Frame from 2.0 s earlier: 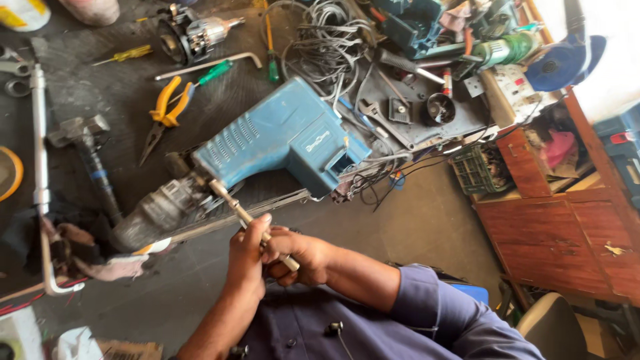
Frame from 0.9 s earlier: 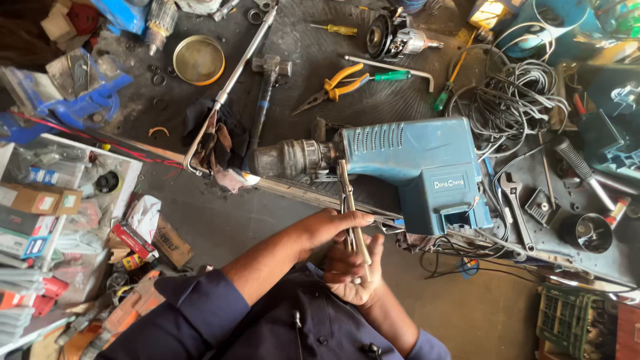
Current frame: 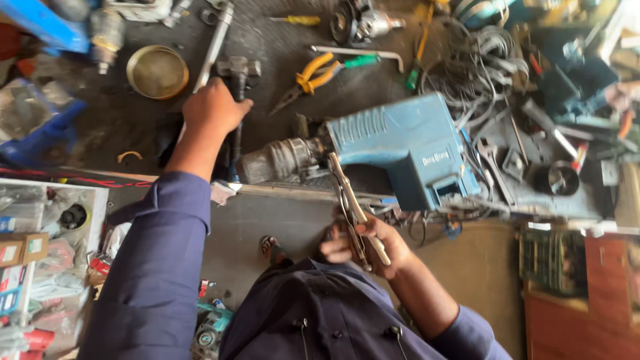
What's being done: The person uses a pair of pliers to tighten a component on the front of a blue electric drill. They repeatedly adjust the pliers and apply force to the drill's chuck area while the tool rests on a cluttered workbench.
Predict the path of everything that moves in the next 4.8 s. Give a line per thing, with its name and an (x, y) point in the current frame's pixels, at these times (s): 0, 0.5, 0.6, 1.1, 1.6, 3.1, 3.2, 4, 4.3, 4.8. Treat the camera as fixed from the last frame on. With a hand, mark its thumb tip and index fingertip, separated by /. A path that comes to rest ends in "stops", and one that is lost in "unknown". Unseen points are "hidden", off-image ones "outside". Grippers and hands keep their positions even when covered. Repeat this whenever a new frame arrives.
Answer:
silver locking pliers: (353, 208) (349, 208) (349, 209) (353, 209) (345, 200) (339, 199) (341, 199) (349, 202) (349, 202) (347, 195)
blue-handled hammer: (237, 108) (216, 143) (223, 210) outside (358, 329) (371, 268) (371, 269) (386, 284) (389, 288) (384, 266)
left hand: (248, 103)/(220, 94) (228, 130)/(223, 126) (244, 214)/(239, 189) outside outside/(357, 337) (407, 319)/(360, 278) (405, 313)/(357, 276) (374, 242)/(336, 246) (378, 240)/(341, 249) (397, 260)/(358, 278)
right hand: (360, 227)/(336, 215) (349, 226)/(328, 221) (349, 224)/(331, 219) (349, 213)/(341, 217) (343, 210)/(339, 216) (336, 207)/(333, 223) (341, 201)/(334, 220) (361, 199)/(369, 222) (356, 199)/(375, 224) (355, 198)/(368, 218)

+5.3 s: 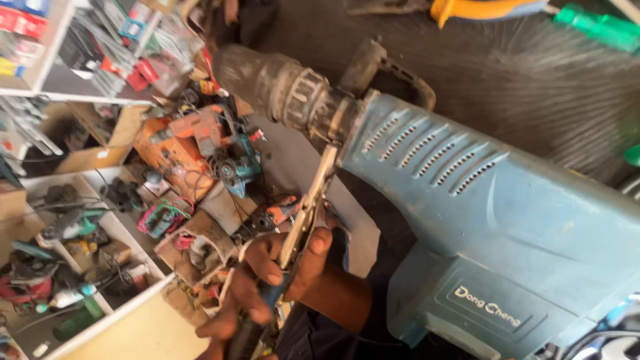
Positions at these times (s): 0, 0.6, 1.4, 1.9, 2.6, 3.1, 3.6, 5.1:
silver locking pliers: (302, 222) (304, 224) hidden hidden (303, 200) (308, 195) (277, 229) (277, 206)
blue-handled hammer: (250, 330) (270, 298) (279, 263) (276, 268) (272, 276) (266, 288) (219, 316) (199, 273)
left hand: outside/(228, 322) (302, 263)/(267, 291) (293, 260)/(262, 257) (284, 250)/(258, 247) (269, 254)/(252, 244) (251, 298)/(256, 282) (205, 326)/(212, 313) (188, 276)/(217, 280)

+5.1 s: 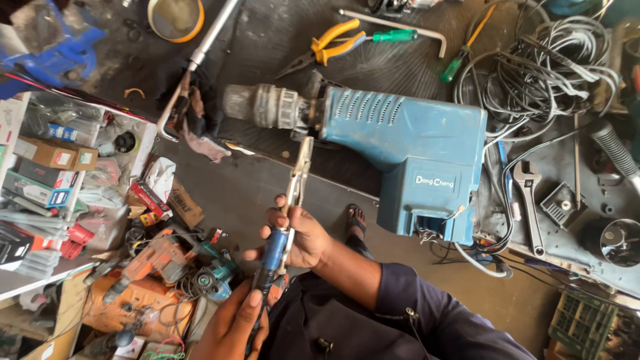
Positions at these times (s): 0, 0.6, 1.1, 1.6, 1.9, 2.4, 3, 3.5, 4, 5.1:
silver locking pliers: (293, 200) (296, 193) (292, 186) (303, 183) (303, 187) (307, 184) (311, 175) (308, 172) (317, 182) (345, 193)
blue-handled hammer: (260, 290) (254, 290) (233, 285) (267, 282) (263, 288) (277, 307) (285, 310) (279, 308) hidden (233, 62)
blue electric drill: (395, 135) (395, 135) (395, 135) (395, 135) (395, 135) (395, 135) (395, 135) (395, 135) (395, 135) (374, 127)
left hand: (255, 290)/(275, 293) (251, 289)/(264, 302) (233, 284)/(253, 299) (269, 278)/(279, 294) (265, 291)/(272, 286) (271, 298)/(259, 276) (283, 288)/(275, 274) (283, 309)/(279, 300) (228, 328)/(220, 322) (254, 68)/(249, 43)
right hand: (299, 211)/(284, 204) (298, 204)/(289, 198) (293, 195)/(284, 193) (308, 189)/(302, 195) (316, 191)/(300, 207) (318, 210)/(300, 236) (327, 205)/(313, 230) (318, 208)/(311, 229) (309, 202)/(299, 208) (332, 224)/(328, 217)

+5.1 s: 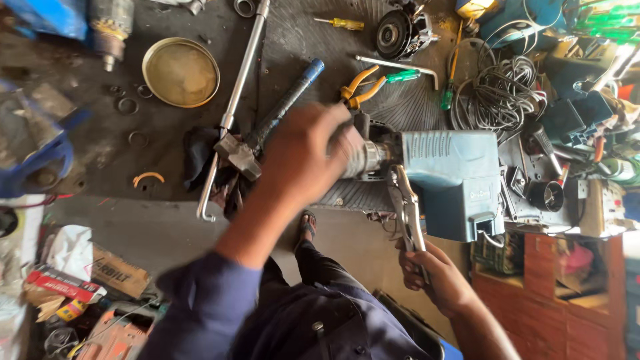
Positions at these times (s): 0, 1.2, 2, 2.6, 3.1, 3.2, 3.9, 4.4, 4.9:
silver locking pliers: (410, 222) (420, 209) (398, 222) (392, 226) (374, 224) (372, 227) (365, 226) (372, 220) (383, 223)
blue electric drill: (440, 165) (444, 162) (466, 168) (436, 160) (440, 158) (444, 159) (478, 141) (482, 141) (484, 142)
left hand: (351, 138)/(339, 114) (376, 151)/(374, 142) (425, 259)/(404, 240) (409, 246)/(400, 231) (400, 242)/(384, 250) (395, 241)/(379, 246) (389, 244)/(390, 257) (396, 241)/(395, 254) (401, 237)/(402, 261)
right hand: (411, 253)/(399, 247) (412, 229)/(424, 243) (471, 98)/(444, 113) (346, 122)/(348, 121) (352, 122)/(353, 121) (355, 110)/(355, 114) (431, 61)/(417, 94) (427, 65)/(413, 97) (433, 85)/(417, 111)

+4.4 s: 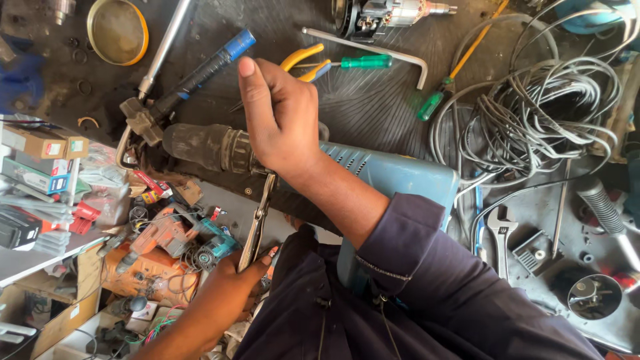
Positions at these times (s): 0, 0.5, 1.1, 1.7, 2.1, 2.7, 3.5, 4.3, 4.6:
silver locking pliers: (257, 224) (256, 231) (258, 248) (248, 236) (261, 222) (284, 221) (271, 215) (232, 259) (229, 265)
blue electric drill: (365, 182) (367, 185) (355, 187) (345, 184) (377, 186) (391, 180) (400, 181) (348, 191) (341, 199)
left hand: (270, 255)/(268, 268) (269, 254)/(257, 277) (233, 273)/(232, 248) (259, 329)/(246, 304) (253, 306)/(245, 298) (281, 310)/(269, 303) (278, 308)/(262, 299) (262, 297)/(235, 295) (262, 296)/(240, 298)
right hand: (246, 64)/(256, 101) (235, 93)/(242, 121) (218, 81)/(238, 105) (314, 208)/(327, 146) (341, 293)/(328, 272) (356, 295)/(347, 279) (372, 287)/(357, 270) (323, 291)/(327, 275) (316, 299)/(325, 278)

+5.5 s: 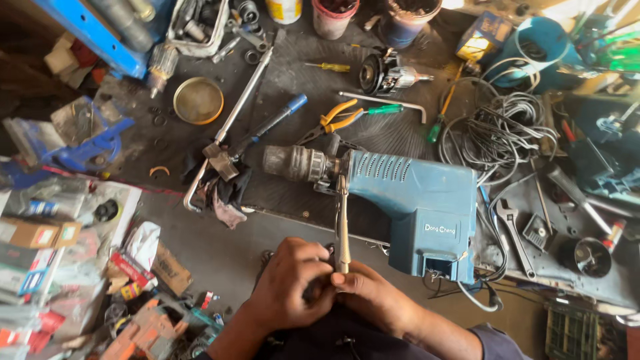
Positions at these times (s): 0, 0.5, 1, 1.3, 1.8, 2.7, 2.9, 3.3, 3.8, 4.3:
silver locking pliers: (342, 225) (339, 227) (339, 227) (339, 227) (336, 227) (334, 222) (331, 221) (304, 218) (264, 228) (270, 243)
left hand: (334, 286)/(327, 265) (341, 273)/(344, 265) (342, 271)/(345, 257) (342, 271)/(345, 255) (340, 274)/(344, 256) (339, 271)/(349, 248) (310, 240)/(344, 239) (239, 221)/(290, 193) (219, 257)/(262, 227) (240, 246)/(282, 217)
right hand: (340, 274)/(320, 278) (331, 271)/(334, 291) (332, 268)/(332, 286) (333, 268)/(332, 282) (331, 271)/(325, 282) (332, 266)/(325, 286) (329, 273)/(330, 278) (306, 289)/(305, 284) (267, 305)/(265, 271) (280, 312)/(277, 325)

